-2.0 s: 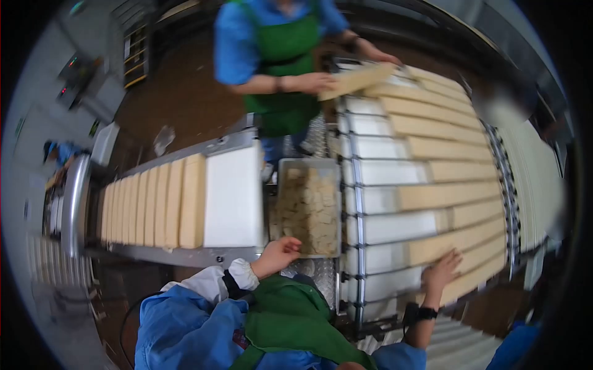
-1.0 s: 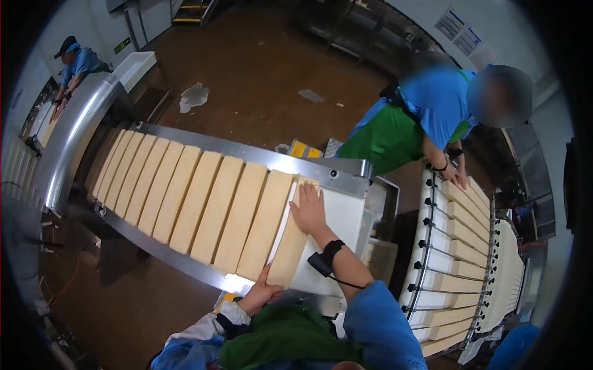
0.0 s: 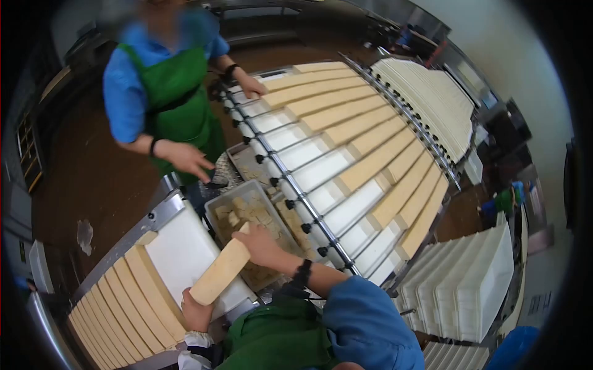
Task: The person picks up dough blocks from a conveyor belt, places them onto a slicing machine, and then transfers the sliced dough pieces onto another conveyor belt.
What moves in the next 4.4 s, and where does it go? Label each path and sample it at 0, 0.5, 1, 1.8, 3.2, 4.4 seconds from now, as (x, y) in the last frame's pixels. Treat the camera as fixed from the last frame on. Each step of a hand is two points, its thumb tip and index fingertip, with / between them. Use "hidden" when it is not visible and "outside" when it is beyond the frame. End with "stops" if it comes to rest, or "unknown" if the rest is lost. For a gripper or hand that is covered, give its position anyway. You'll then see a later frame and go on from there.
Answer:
long dough block: (222, 266) (358, 211) (368, 203) (376, 190) hidden (398, 169)
long dough block: (142, 300) (142, 300) (142, 300) (142, 300) (162, 293) (305, 178)
left hand: (215, 298)/(194, 289) (333, 247)/(317, 224) (334, 230)/(326, 216) (307, 229)/(292, 221) (188, 330)/(176, 320) (288, 203)/(270, 178)
right hand: (246, 246)/(235, 234) (368, 202)/(366, 185) (374, 176)/(387, 176) (343, 213)/(354, 190) (137, 269)/(135, 252) (329, 171)/(331, 147)

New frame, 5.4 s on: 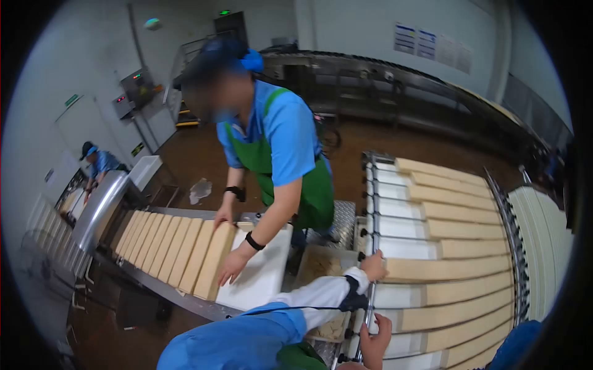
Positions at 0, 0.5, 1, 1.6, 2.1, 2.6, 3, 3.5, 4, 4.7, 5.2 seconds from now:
left hand: (385, 270)/(380, 256) (360, 280)/(355, 255) (200, 223)/(185, 203) (244, 278)/(225, 234) (252, 289)/(245, 250) (267, 320)/(272, 288) (238, 279)/(203, 244) (258, 301)/(262, 278) (196, 251)/(169, 229) (142, 221)/(124, 205) (202, 293)/(195, 273)
right hand: (360, 327)/(375, 315) (347, 332)/(364, 324) (342, 334)/(365, 335) (341, 331)/(357, 336) (339, 331)/(354, 335) (338, 332)/(356, 336) (339, 331)/(356, 335) (342, 330)/(359, 335) (342, 334)/(361, 336) (342, 333)/(360, 336) (326, 287)/(334, 285)

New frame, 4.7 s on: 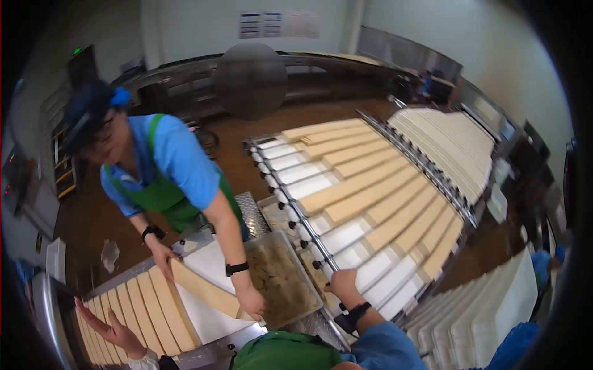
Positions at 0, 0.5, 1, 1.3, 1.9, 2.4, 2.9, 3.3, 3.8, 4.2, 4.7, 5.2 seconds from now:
long dough block: (173, 308) (173, 308) (163, 304) (161, 302) (194, 292) (266, 293) (389, 291) (399, 279) (403, 272) (407, 268) (407, 268) hidden
left hand: (102, 308)/(76, 302) (192, 343)/(171, 330) (198, 345)/(180, 333) (192, 345)/(182, 334) (212, 334)/(189, 313) (242, 322)/(228, 303) (366, 332)/(357, 310) (373, 315)/(359, 298) (383, 292)/(374, 287) (370, 294)/(364, 288) (269, 300)/(258, 296) (223, 341)/(206, 337)
right hand: (325, 290)/(340, 284) (289, 260)/(294, 255) (163, 285)/(159, 271) (162, 287)/(158, 269) (201, 269)/(209, 252) (292, 288)/(289, 273) (400, 287)/(397, 267) (408, 250)/(416, 250) (404, 262)/(414, 251) (374, 289)/(388, 268) (349, 281)/(356, 261) (208, 288)/(199, 271)

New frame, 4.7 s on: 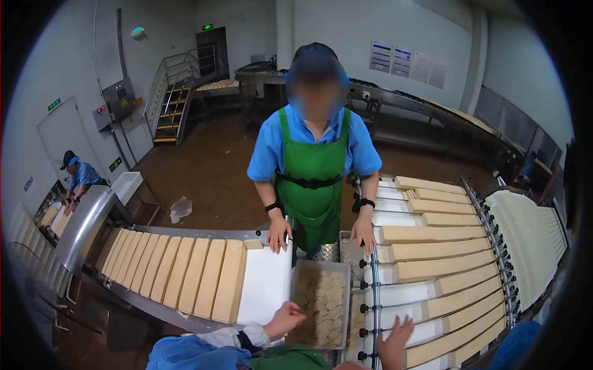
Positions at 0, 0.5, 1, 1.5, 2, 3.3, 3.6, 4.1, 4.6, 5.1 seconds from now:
long dough block: (230, 280) (230, 280) (243, 288) (251, 287) (274, 304) (416, 289) (421, 289) stops
small stack of dough slices: hidden hidden hidden hidden hidden hidden (385, 297) (385, 291) (427, 307) (433, 303)
left hand: (305, 317)/(297, 309) (239, 328)/(226, 317) (226, 322)/(224, 309) (239, 317)/(236, 306) (254, 318)/(246, 297) (383, 292)/(380, 279) (381, 292)/(378, 281) (374, 291)/(377, 281) (323, 298)/(321, 292) (324, 306)/(324, 300)
right hand: (382, 335)/(399, 320) (259, 280)/(261, 263) (231, 261)/(237, 246) (246, 255)/(255, 244) (304, 304)/(304, 283) (390, 298)/(397, 295) (382, 298)/(392, 297) (382, 294)/(392, 289) (424, 315)/(431, 309) (427, 306)/(449, 297)

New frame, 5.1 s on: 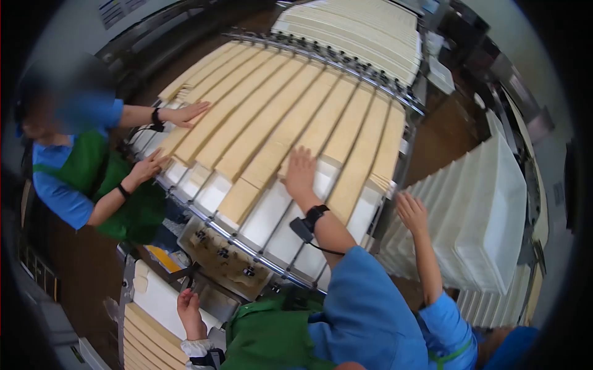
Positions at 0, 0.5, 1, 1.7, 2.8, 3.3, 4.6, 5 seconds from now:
long dough block: (156, 331) (156, 331) (168, 328) (171, 321) (221, 281) (286, 238) (296, 220) (296, 220)
left hand: (195, 294)/(190, 288) (201, 331)/(188, 328) (197, 356)/(187, 353) (206, 347)/(198, 339) (219, 319)/(197, 301) (279, 286)/(256, 261) (195, 301)/(183, 299) (192, 318)/(179, 315)
right hand: (283, 178)/(296, 149) (193, 259)/(176, 241) (141, 324)/(127, 314) (136, 315)/(129, 303) (251, 258)/(237, 240) (313, 207)/(302, 181) (251, 264)/(245, 238) (247, 271)/(246, 243)

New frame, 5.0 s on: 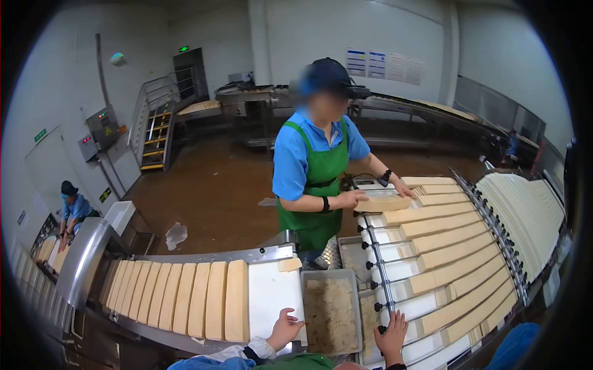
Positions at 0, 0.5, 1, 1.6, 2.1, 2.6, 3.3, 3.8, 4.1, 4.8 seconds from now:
long dough block: (216, 300) (216, 300) (216, 300) (216, 300) (216, 300) (216, 300) (216, 300) (216, 300) (216, 300) (219, 284)
left hand: (305, 322)/(292, 311) (297, 322)/(286, 309) (294, 324)/(283, 311) (289, 324)/(278, 312) (286, 325)/(276, 312) (288, 325)/(278, 313) (301, 330)/(293, 316) (294, 326)/(283, 313) (275, 336)/(265, 325) (251, 340)/(239, 329)
right hand: (376, 330)/(395, 313) (373, 330)/(396, 313) (373, 331)/(395, 314) (368, 333)/(392, 313) (370, 332)/(393, 313) (373, 332)/(394, 314) (371, 331)/(392, 314) (371, 330)/(393, 313) (335, 308)/(346, 291) (237, 277)/(239, 262)

